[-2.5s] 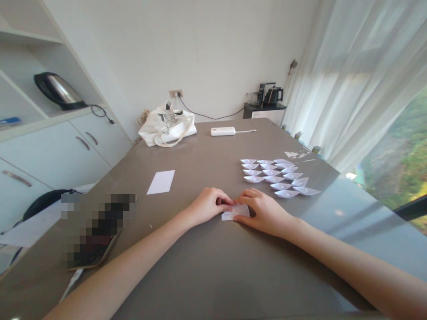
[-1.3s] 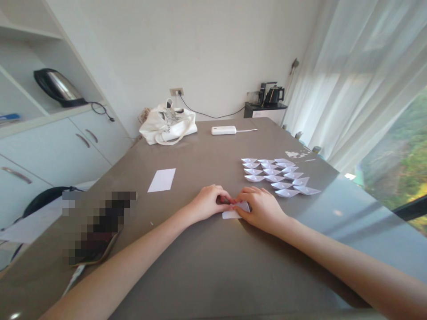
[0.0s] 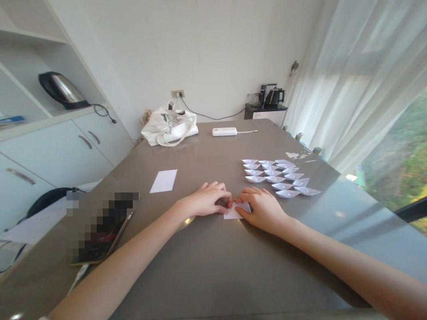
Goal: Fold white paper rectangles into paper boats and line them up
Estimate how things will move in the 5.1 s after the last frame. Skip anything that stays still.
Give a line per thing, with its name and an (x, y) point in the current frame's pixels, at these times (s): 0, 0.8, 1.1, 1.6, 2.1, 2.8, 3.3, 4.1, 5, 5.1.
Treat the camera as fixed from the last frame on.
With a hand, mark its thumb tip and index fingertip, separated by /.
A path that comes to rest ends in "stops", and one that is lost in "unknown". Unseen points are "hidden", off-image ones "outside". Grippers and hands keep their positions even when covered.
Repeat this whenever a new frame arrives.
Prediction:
left hand: (228, 213)/(229, 209) (228, 211)/(233, 202) (228, 211)/(232, 204) (233, 209)/(238, 210) (234, 211)/(239, 211) (234, 211)/(237, 210) stops
right hand: (239, 207)/(239, 206) (239, 207)/(243, 198) (244, 199)/(250, 199) (244, 198)/(247, 196) (245, 202)/(243, 205) (247, 207)/(242, 211) (247, 206)/(241, 206) (248, 206)/(242, 205) (257, 209)/(244, 208) (258, 210)/(245, 208)

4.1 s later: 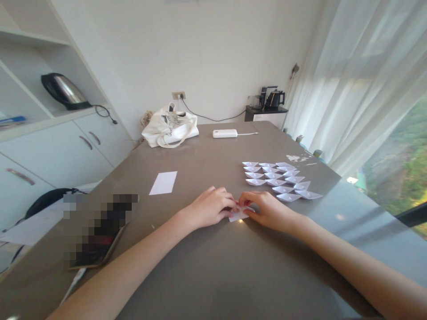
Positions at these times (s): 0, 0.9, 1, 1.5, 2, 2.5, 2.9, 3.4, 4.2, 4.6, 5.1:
right hand: (248, 210)/(242, 209) (257, 213)/(244, 211) (259, 213)/(245, 211) (263, 215)/(250, 214) (258, 206)/(252, 208) (242, 200)/(247, 202) (250, 207)/(254, 207) (246, 201)/(247, 203) (239, 200)/(244, 202) stops

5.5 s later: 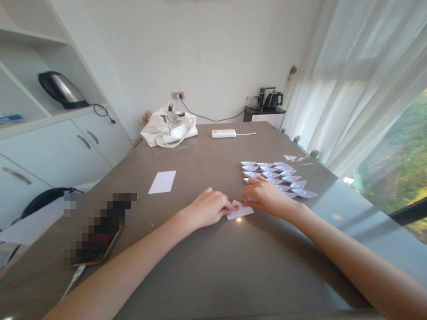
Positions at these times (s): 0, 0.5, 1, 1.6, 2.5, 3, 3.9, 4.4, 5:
left hand: (231, 211)/(237, 213) (231, 210)/(240, 210) (239, 216)/(236, 212) (236, 209)/(236, 211) (235, 210)/(237, 211) (238, 210)/(237, 210) (229, 210)/(223, 209) stops
right hand: (245, 202)/(246, 205) (246, 217)/(241, 209) (248, 211)/(244, 214) (243, 205)/(244, 212) (245, 207)/(245, 210) (245, 209)/(243, 209) (258, 206)/(253, 209) (239, 211)/(239, 215) (252, 210)/(254, 212)

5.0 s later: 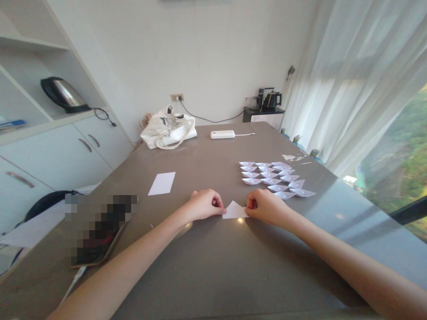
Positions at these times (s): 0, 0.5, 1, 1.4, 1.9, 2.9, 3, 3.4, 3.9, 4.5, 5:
small folded white paper: (235, 211) (235, 211) (234, 209) (235, 200) (235, 208) (235, 205) (235, 204) (234, 203) (235, 205) (238, 204) (236, 200)
left hand: (226, 211)/(221, 211) (222, 211)/(218, 209) (227, 213)/(228, 206) (228, 201)/(231, 202) (231, 210)/(231, 212) (230, 207)/(234, 209) (229, 206)/(235, 210) (232, 207)/(233, 208) (225, 206)/(223, 207) (233, 209)/(233, 210) (233, 199)/(235, 201)
right hand: (250, 210)/(252, 212) (250, 209)/(253, 212) (242, 210)/(239, 207) (243, 200)/(242, 202) (242, 210)/(240, 213) (244, 203)/(239, 205) (245, 205)/(237, 210) (241, 207)/(238, 207) (252, 204)/(248, 206) (252, 200)/(247, 201) (240, 197)/(239, 200)

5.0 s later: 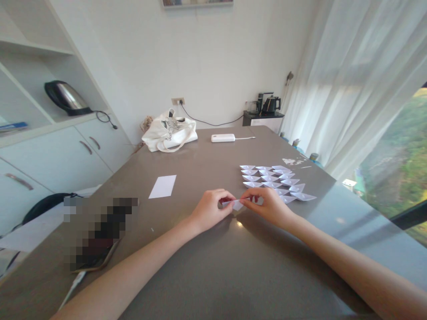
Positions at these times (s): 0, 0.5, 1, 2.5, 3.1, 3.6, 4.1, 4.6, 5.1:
left hand: (234, 203)/(236, 204) (236, 198)/(236, 205) (240, 203)/(238, 202) (240, 207)/(238, 201) (240, 205)/(237, 198) (240, 207)/(236, 196) (239, 203)/(241, 197) (235, 208)/(238, 199) (242, 211)/(243, 199)
right hand: (241, 200)/(241, 204) (242, 199)/(241, 192) (240, 198)/(248, 200) (238, 204)/(239, 199) (239, 205)/(239, 200) (242, 199)/(242, 196) (239, 201)/(236, 200) (238, 207)/(236, 202) (245, 204)/(242, 200)

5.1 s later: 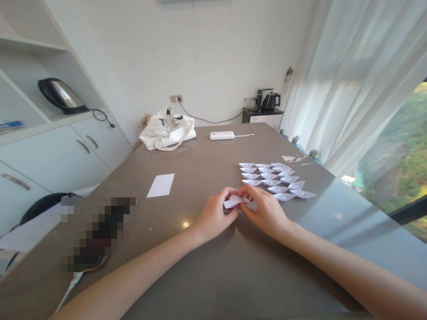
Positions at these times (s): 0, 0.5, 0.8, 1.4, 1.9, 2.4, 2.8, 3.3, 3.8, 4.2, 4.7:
small folded white paper: (235, 201) (240, 204) (241, 207) (236, 192) (236, 195) (239, 199) stops
left hand: (241, 209)/(242, 198) (238, 196)/(239, 198) (240, 200)/(239, 205) (234, 191)/(232, 196) (239, 198)/(236, 192) (239, 200)/(240, 194) (236, 201)/(238, 199) (238, 203)/(235, 206) (239, 206)/(239, 210) (240, 196)/(241, 200) (238, 195)/(238, 201)
right hand: (244, 202)/(241, 198) (245, 199)/(240, 199) (245, 204)/(243, 200) (239, 196)/(239, 197) (240, 195)/(238, 196) (239, 196)/(237, 201) (239, 197)/(237, 203) (237, 203)/(242, 207) (239, 203)/(240, 203) (238, 199)/(242, 199) (241, 195)/(241, 199)

